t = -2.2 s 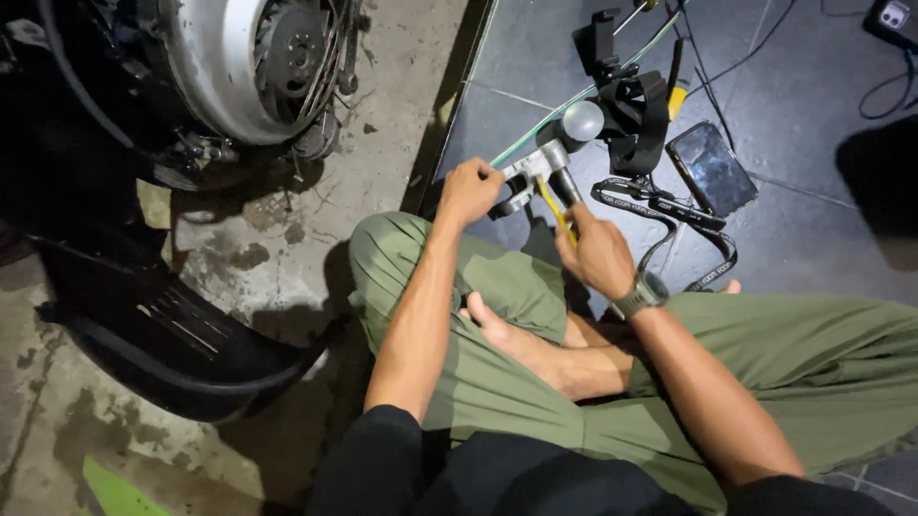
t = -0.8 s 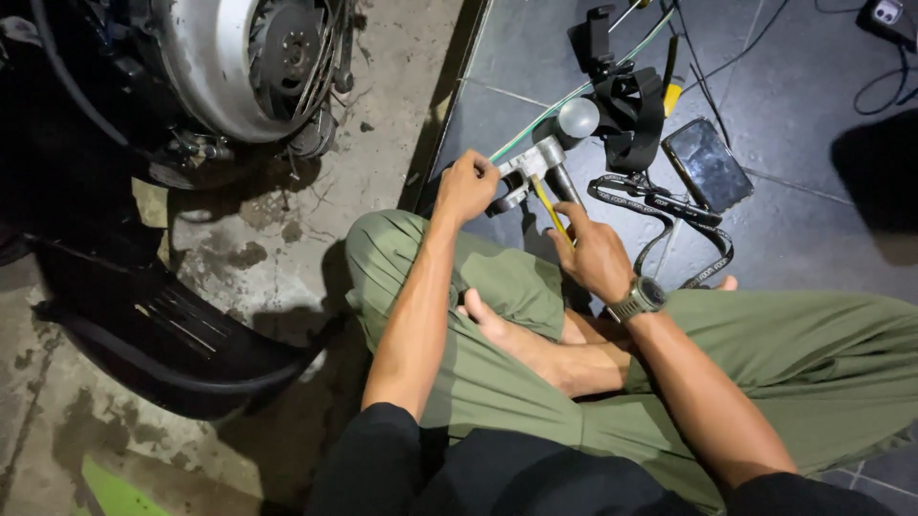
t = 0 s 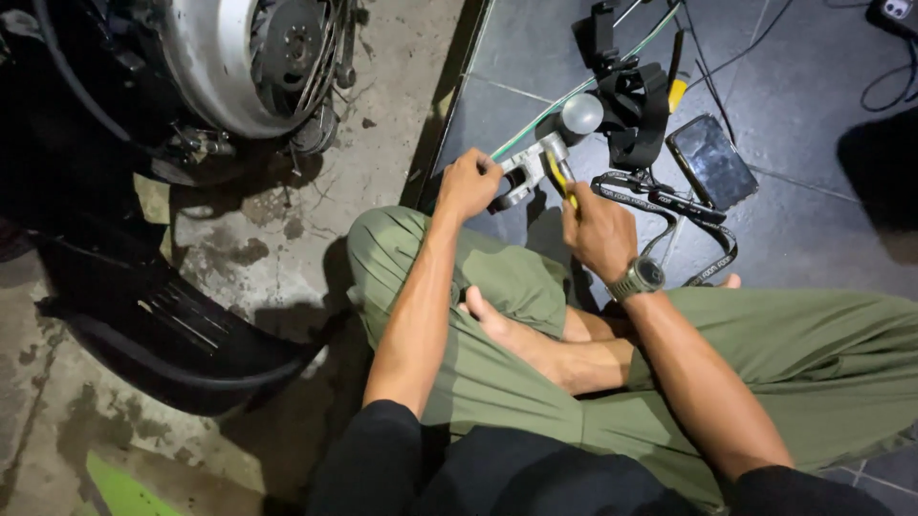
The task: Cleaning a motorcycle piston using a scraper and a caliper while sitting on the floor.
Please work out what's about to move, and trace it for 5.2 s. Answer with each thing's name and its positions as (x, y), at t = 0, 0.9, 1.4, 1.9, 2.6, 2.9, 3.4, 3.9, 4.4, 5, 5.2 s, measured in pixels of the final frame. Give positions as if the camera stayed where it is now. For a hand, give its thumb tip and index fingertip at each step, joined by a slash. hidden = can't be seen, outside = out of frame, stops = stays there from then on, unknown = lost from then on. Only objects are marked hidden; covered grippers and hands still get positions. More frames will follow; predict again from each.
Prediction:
yellow-handled wire brush: (564, 185) (556, 195) (556, 194) (563, 187) (562, 185) (566, 183) (555, 201) (568, 184) (557, 201) (562, 187) (563, 182)
right hand: (568, 205)/(570, 191) (564, 220)/(563, 207) (565, 221)/(564, 206) (571, 209)/(570, 196) (570, 210)/(570, 198) (573, 207)/(573, 195) (564, 227)/(562, 214) (577, 205)/(576, 192) (563, 225)/(566, 213) (567, 209)/(570, 194) (567, 205)/(569, 191)

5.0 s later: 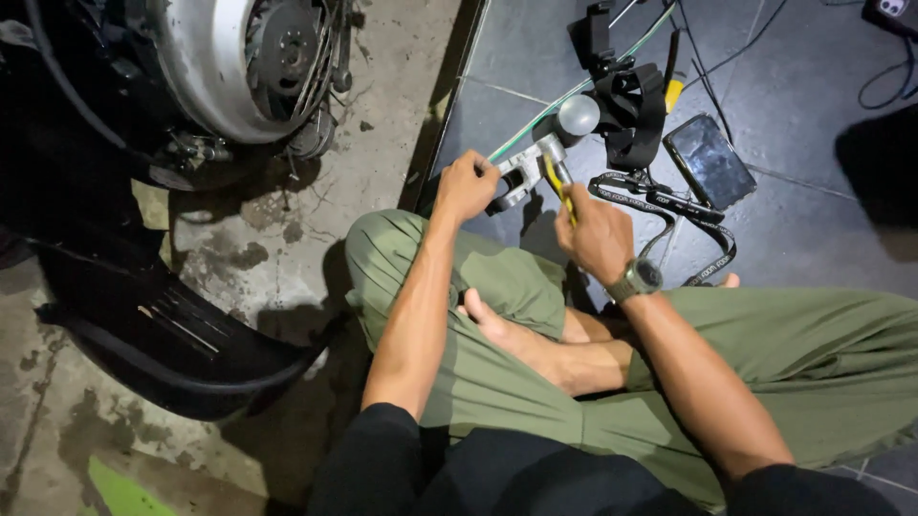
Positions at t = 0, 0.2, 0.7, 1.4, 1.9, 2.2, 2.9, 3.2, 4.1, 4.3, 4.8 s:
yellow-handled wire brush: (559, 188) (559, 182) (556, 185) (556, 176) (555, 179) (557, 180) (549, 171) (549, 172) (558, 171) (568, 165) (561, 173)
right hand: (564, 209)/(567, 194) (564, 206)/(566, 191) (563, 209)/(565, 199) (566, 201)/(565, 193) (569, 215)/(566, 196) (572, 215)/(567, 198) (564, 198)/(560, 186) (564, 200)/(557, 185) (571, 197)/(564, 185) (577, 193)/(575, 180) (573, 204)/(571, 192)

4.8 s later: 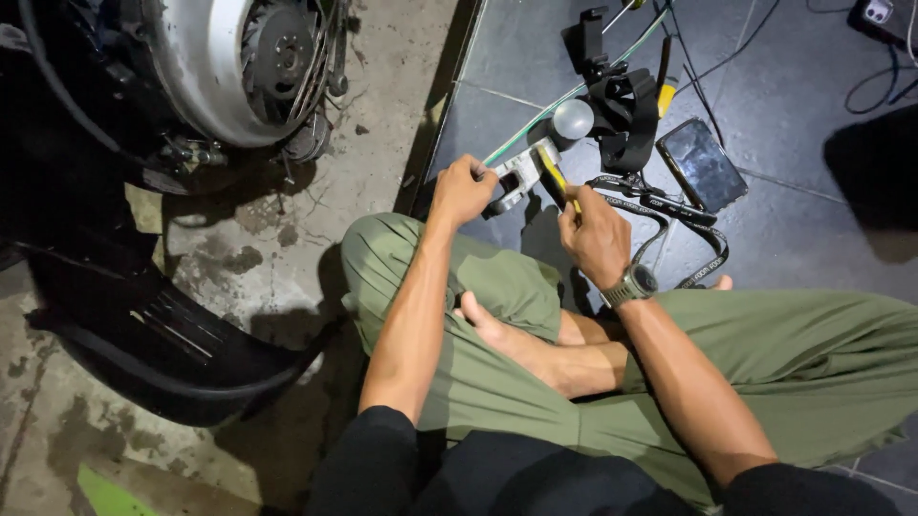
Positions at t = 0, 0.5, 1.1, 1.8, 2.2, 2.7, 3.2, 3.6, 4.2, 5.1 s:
left hand: (491, 177)/(484, 183) (493, 177)/(486, 183) (495, 180)/(488, 186) (494, 177)/(486, 180) (520, 205)/(495, 169) (509, 211)/(490, 171) stops
right hand: (570, 207)/(567, 195) (572, 187)/(571, 176) (574, 198)/(572, 187) (575, 199)/(574, 187) (574, 194)/(574, 183) (576, 199)/(574, 187) (573, 192)/(570, 181) (573, 197)/(569, 185) (570, 198)/(566, 186) (576, 194)/(574, 182)

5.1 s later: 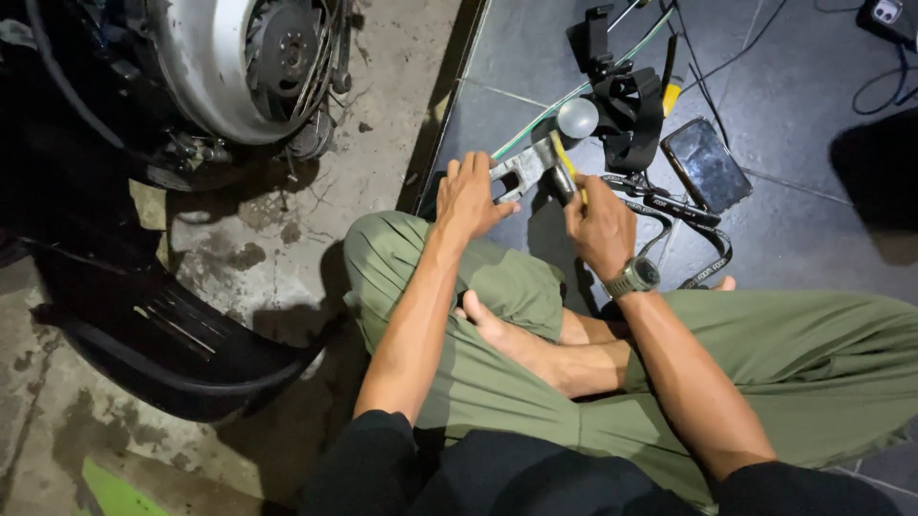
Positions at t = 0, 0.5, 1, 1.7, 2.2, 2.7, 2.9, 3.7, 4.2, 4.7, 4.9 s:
yellow-handled wire brush: (568, 163) (561, 171) (567, 165) (568, 163) (554, 173) (560, 167) (562, 166) (547, 173) (559, 165) (563, 164) (555, 170)
right hand: (578, 194)/(576, 182) (573, 198)/(570, 187) (580, 196)/(577, 183) (580, 193)/(579, 181) (565, 202)/(562, 187) (572, 199)/(569, 185) (572, 199)/(569, 184) (561, 203)/(558, 189) (573, 196)/(569, 182) (575, 194)/(573, 181) (569, 198)/(564, 183)

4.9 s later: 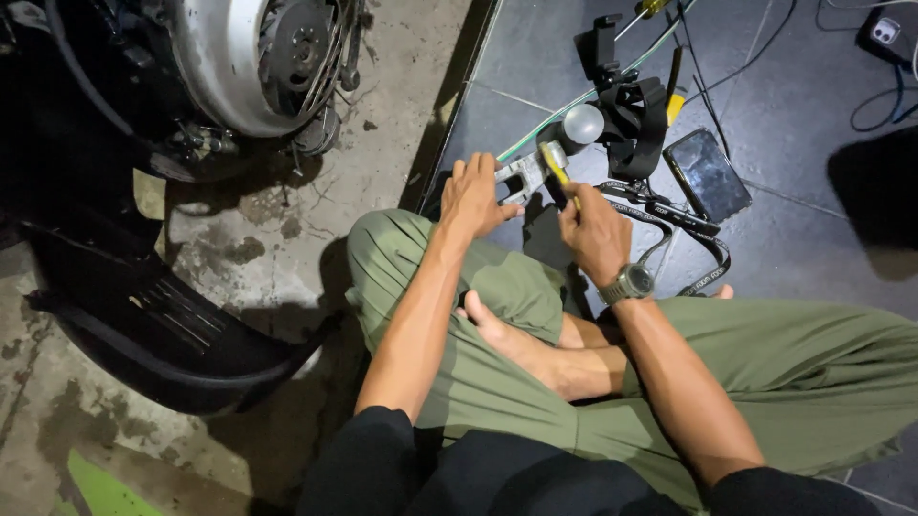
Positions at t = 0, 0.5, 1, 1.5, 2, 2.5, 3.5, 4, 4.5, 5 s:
yellow-handled wire brush: (559, 175) (569, 170) (557, 177) (571, 168) (557, 176) (573, 164) (564, 167) (559, 173) (563, 174) (679, 66)
right hand: (573, 203)/(568, 188) (580, 200)/(577, 185) (570, 206)/(567, 189) (582, 198)/(580, 185) (570, 206)/(567, 192) (585, 196)/(583, 183) (577, 199)/(575, 185) (574, 205)/(571, 193) (577, 202)/(575, 185) (645, 99)/(676, 105)

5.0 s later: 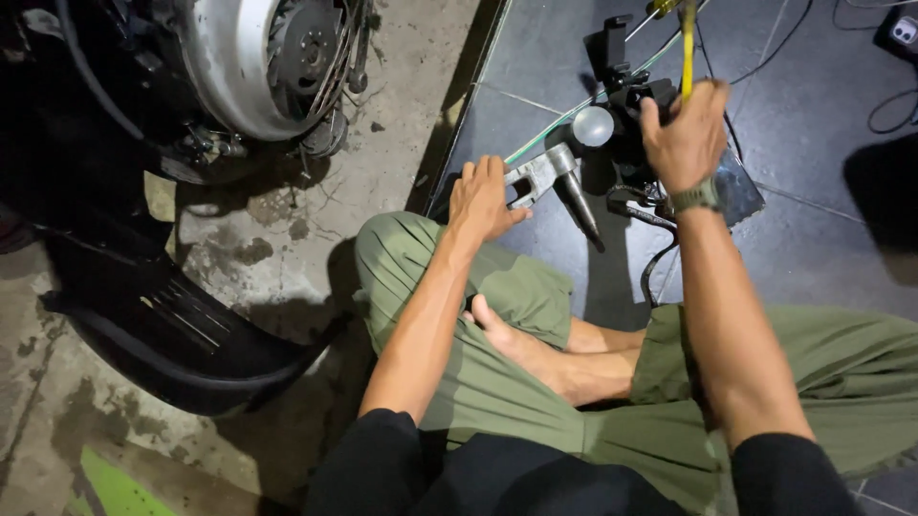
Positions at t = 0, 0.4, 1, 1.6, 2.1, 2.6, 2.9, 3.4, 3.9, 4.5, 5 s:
yellow-handled wire brush: (687, 64) (752, 18) (779, 53) (807, 90) (730, 11) (512, 25) (552, 12) outside (529, 26) (695, 87) (749, 131)
black strap harness with phone mount: (638, 103) (668, 101) hidden hidden (862, 239) stops
yellow utility knife: (686, 98) (686, 98) (686, 98) (686, 98) (676, 101) (519, 102) (517, 95) stops
yellow and black screwdriver: (660, 9) (660, 9) (660, 9) (660, 9) (660, 9) (660, 9) (639, 15) (605, 26) (549, 43) (541, 78) (541, 78)
black smartphone: (734, 191) (734, 191) (734, 191) (734, 191) (734, 191) (734, 191) (734, 191) (734, 191) (734, 191) (714, 180) (732, 181)
right hand: (652, 98)/(684, 104) (715, 64)/(735, 59) unknown

